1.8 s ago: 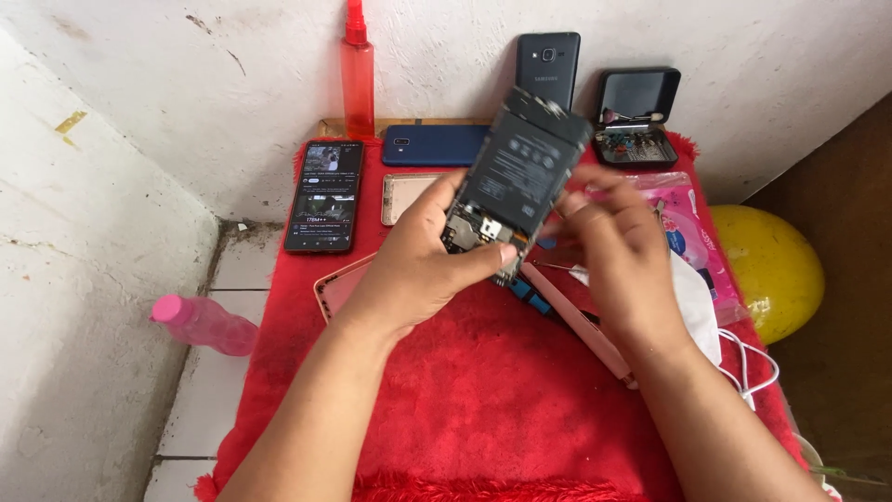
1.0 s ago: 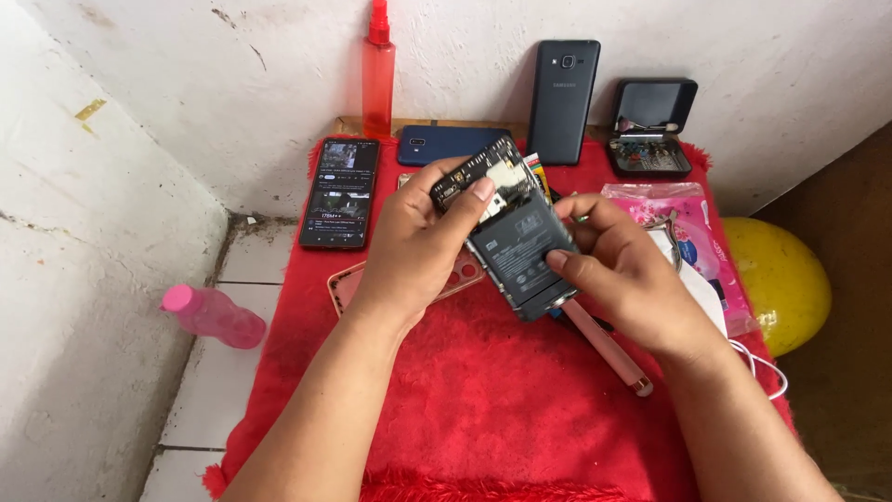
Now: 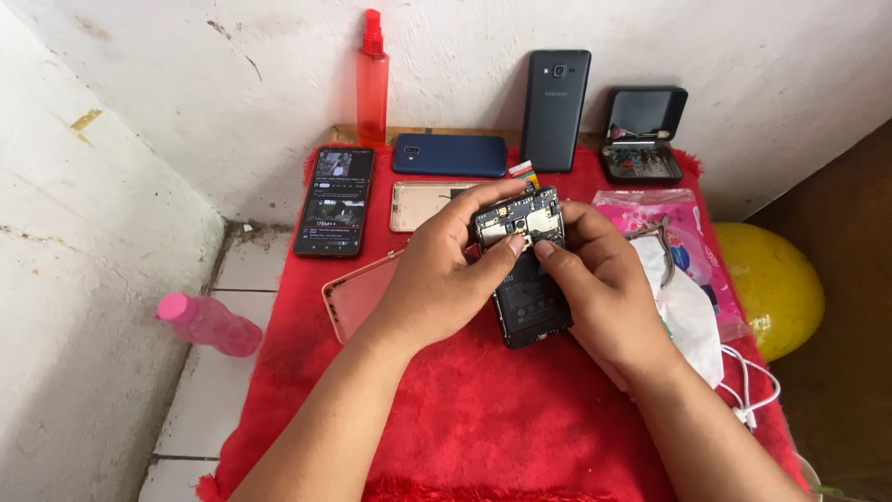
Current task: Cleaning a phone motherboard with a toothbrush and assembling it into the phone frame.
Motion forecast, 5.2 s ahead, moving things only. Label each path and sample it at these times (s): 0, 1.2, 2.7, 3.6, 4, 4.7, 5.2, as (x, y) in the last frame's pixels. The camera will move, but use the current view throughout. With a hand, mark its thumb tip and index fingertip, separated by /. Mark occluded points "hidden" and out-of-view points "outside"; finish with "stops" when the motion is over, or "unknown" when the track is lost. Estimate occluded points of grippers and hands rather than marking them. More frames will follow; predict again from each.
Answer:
opened phone with exposed motherboard and battery: (525, 268) (518, 269) (508, 254) (528, 255) stops
left hand: (520, 238)/(528, 186) (515, 243)/(529, 197) (514, 223)/(493, 149) (534, 243)/(515, 157) (527, 235)/(502, 153) (531, 241)/(510, 159) (532, 240)/(510, 152)
right hand: (540, 243)/(530, 216) (544, 244)/(534, 223) (534, 243)/(527, 190) (561, 229)/(553, 197) (554, 227)/(546, 189) (556, 224)/(553, 199) (560, 233)/(555, 194)

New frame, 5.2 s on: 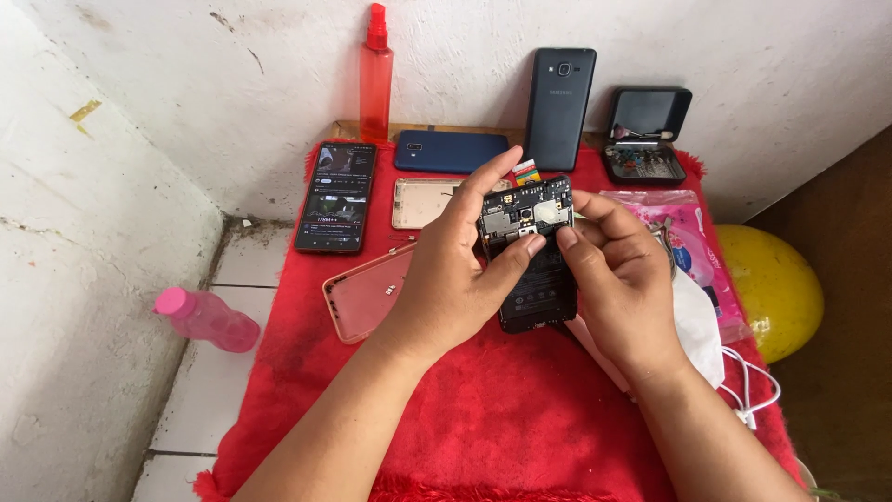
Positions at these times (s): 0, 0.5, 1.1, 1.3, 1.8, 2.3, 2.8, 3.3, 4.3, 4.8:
opened phone with exposed motherboard and battery: (531, 255) (531, 257) (545, 264) (518, 229) (506, 217) (509, 216) (498, 251) (542, 236) (538, 247) (541, 246)
left hand: (539, 240)/(518, 150) (536, 246)/(497, 142) (521, 220)/(522, 218) (485, 188)/(500, 204) (472, 184)/(483, 221) (477, 187)/(494, 200) (491, 201)/(485, 227) (521, 218)/(533, 203) (512, 211)/(534, 212) (512, 216)/(536, 210)
right hand: (565, 233)/(561, 194) (567, 224)/(560, 191) (566, 231)/(566, 183) (484, 323)/(515, 221) (494, 270)/(488, 224) (495, 269)/(487, 226) (545, 246)/(584, 158) (574, 221)/(567, 202) (572, 224)/(567, 201) (570, 233)/(571, 200)

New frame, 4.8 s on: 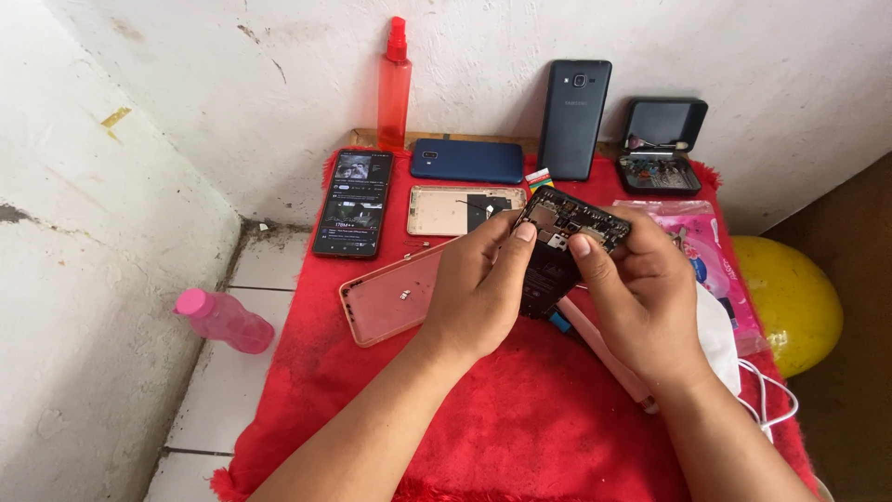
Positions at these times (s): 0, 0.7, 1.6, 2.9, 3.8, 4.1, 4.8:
opened phone with exposed motherboard and battery: (557, 254) (518, 318) (539, 242) (532, 238) stops
left hand: (531, 224)/(553, 219) (517, 259)/(531, 247) (518, 200)/(535, 196) (513, 199)/(532, 202) (512, 201)/(532, 194) stops
right hand: (587, 241)/(587, 208) (610, 216)/(601, 253) (530, 292)/(516, 243) (523, 289)/(528, 248) (524, 283)/(516, 251) (525, 284)/(514, 246) (522, 285)/(514, 256)

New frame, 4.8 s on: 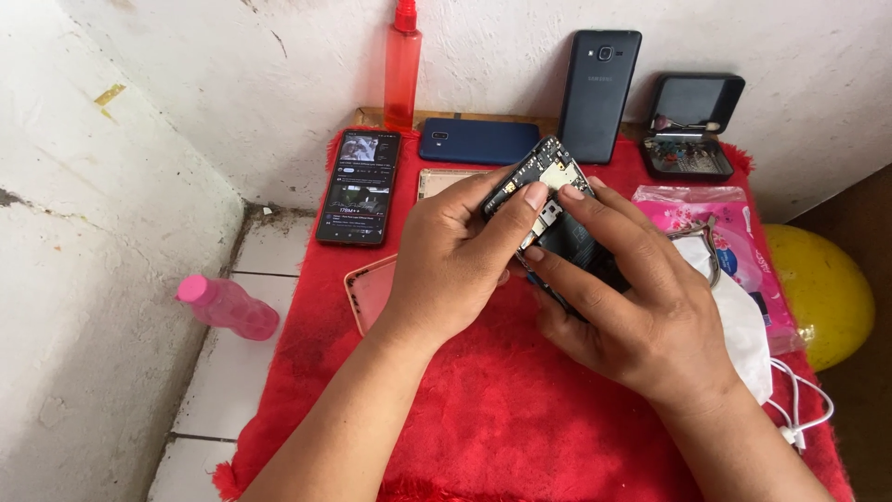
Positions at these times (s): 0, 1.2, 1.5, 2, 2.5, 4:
opened phone with exposed motherboard and battery: (560, 226) (558, 224) (561, 227) (596, 216) (605, 186) (597, 181)
left hand: (538, 190)/(557, 180) (534, 188)/(551, 199) (537, 188)/(534, 226) (556, 202)/(562, 179) (546, 204)/(520, 135) (554, 228)/(522, 154)
right hand: (544, 283)/(536, 252) (553, 277)/(535, 245) (539, 281)/(553, 235) (572, 251)/(598, 206) (592, 242)/(747, 133) (612, 237)/(738, 126)

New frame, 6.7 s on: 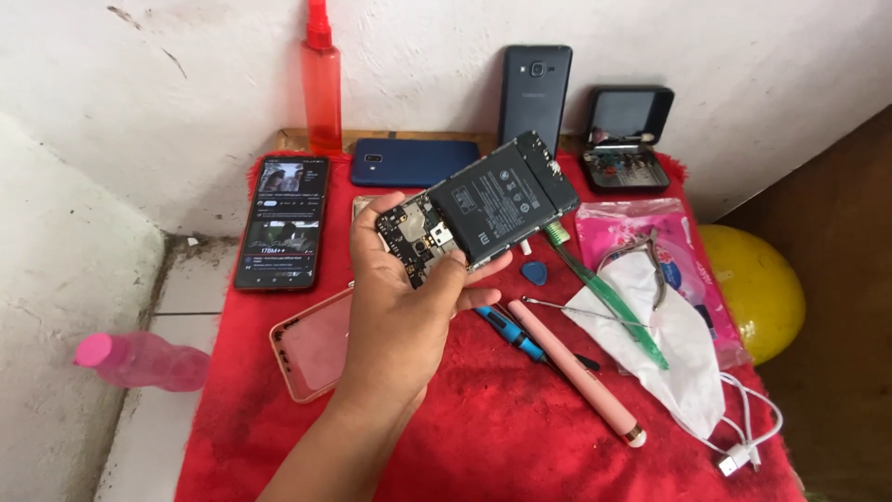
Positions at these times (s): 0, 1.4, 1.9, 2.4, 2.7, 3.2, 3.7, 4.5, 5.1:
opened phone with exposed motherboard and battery: (477, 209) (463, 183) (493, 190) (490, 185) (490, 186) (499, 179) stops
thin metal pry tool: (585, 312) (585, 309) (587, 342) (571, 359) (555, 360) (550, 361) (538, 368) (544, 374) (546, 369)
left hand: (454, 252)/(409, 202) (448, 259)/(382, 184) (461, 267)/(406, 187) (452, 260)/(402, 186) (448, 263)/(398, 186) (449, 263)/(402, 187) (453, 256)/(406, 198) (446, 256)/(397, 189) (449, 259)/(394, 188)
right hand: (618, 453)/(620, 442) (555, 300)/(583, 307) (544, 320)/(600, 336) (530, 331)/(576, 362) (517, 341)/(558, 361) (509, 333)/(552, 362) (501, 341)/(543, 364) (506, 341)/(549, 371) (510, 340)/(553, 369)

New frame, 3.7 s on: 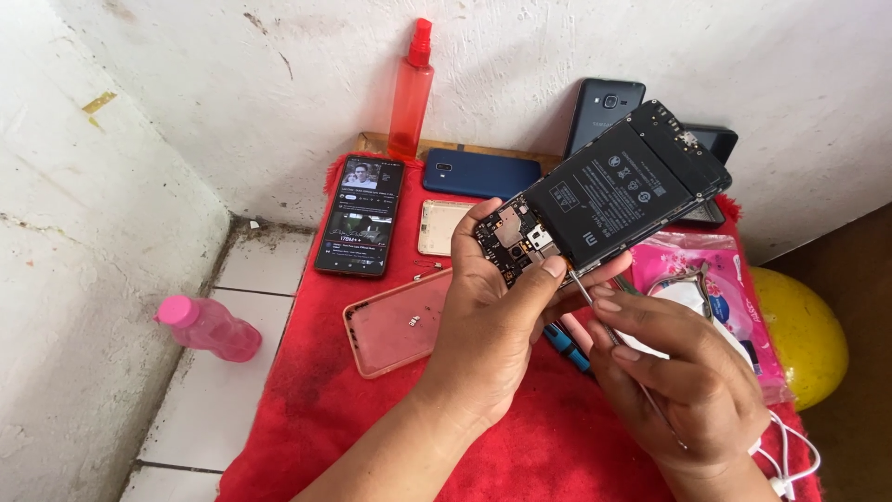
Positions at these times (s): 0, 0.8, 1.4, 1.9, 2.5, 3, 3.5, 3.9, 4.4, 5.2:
opened phone with exposed motherboard and battery: (601, 194) (597, 198) (596, 199) (595, 199) (601, 210) (605, 217) (605, 222) (582, 245) (553, 307) (549, 293)
thin metal pry tool: (629, 358) (632, 365) (632, 361) (646, 363) (654, 359) (669, 347) (696, 334) hidden hidden hidden
left hand: (556, 256)/(511, 203) (545, 256)/(498, 196) (547, 259)/(496, 194) (552, 265)/(505, 192) (545, 274)/(510, 188) (549, 279)/(520, 191) (556, 277)/(522, 194) (546, 285)/(526, 203) (504, 306)/(533, 227) (519, 274)/(532, 218)
right hand: (585, 336)/(629, 358) (588, 338)/(634, 365) (590, 337)/(636, 364) (607, 337)/(642, 359) (620, 330)/(659, 353) (627, 325)/(678, 346) (682, 318)/(722, 323) (635, 325)/(645, 319) (543, 361)/(540, 319) (535, 339)/(533, 298)

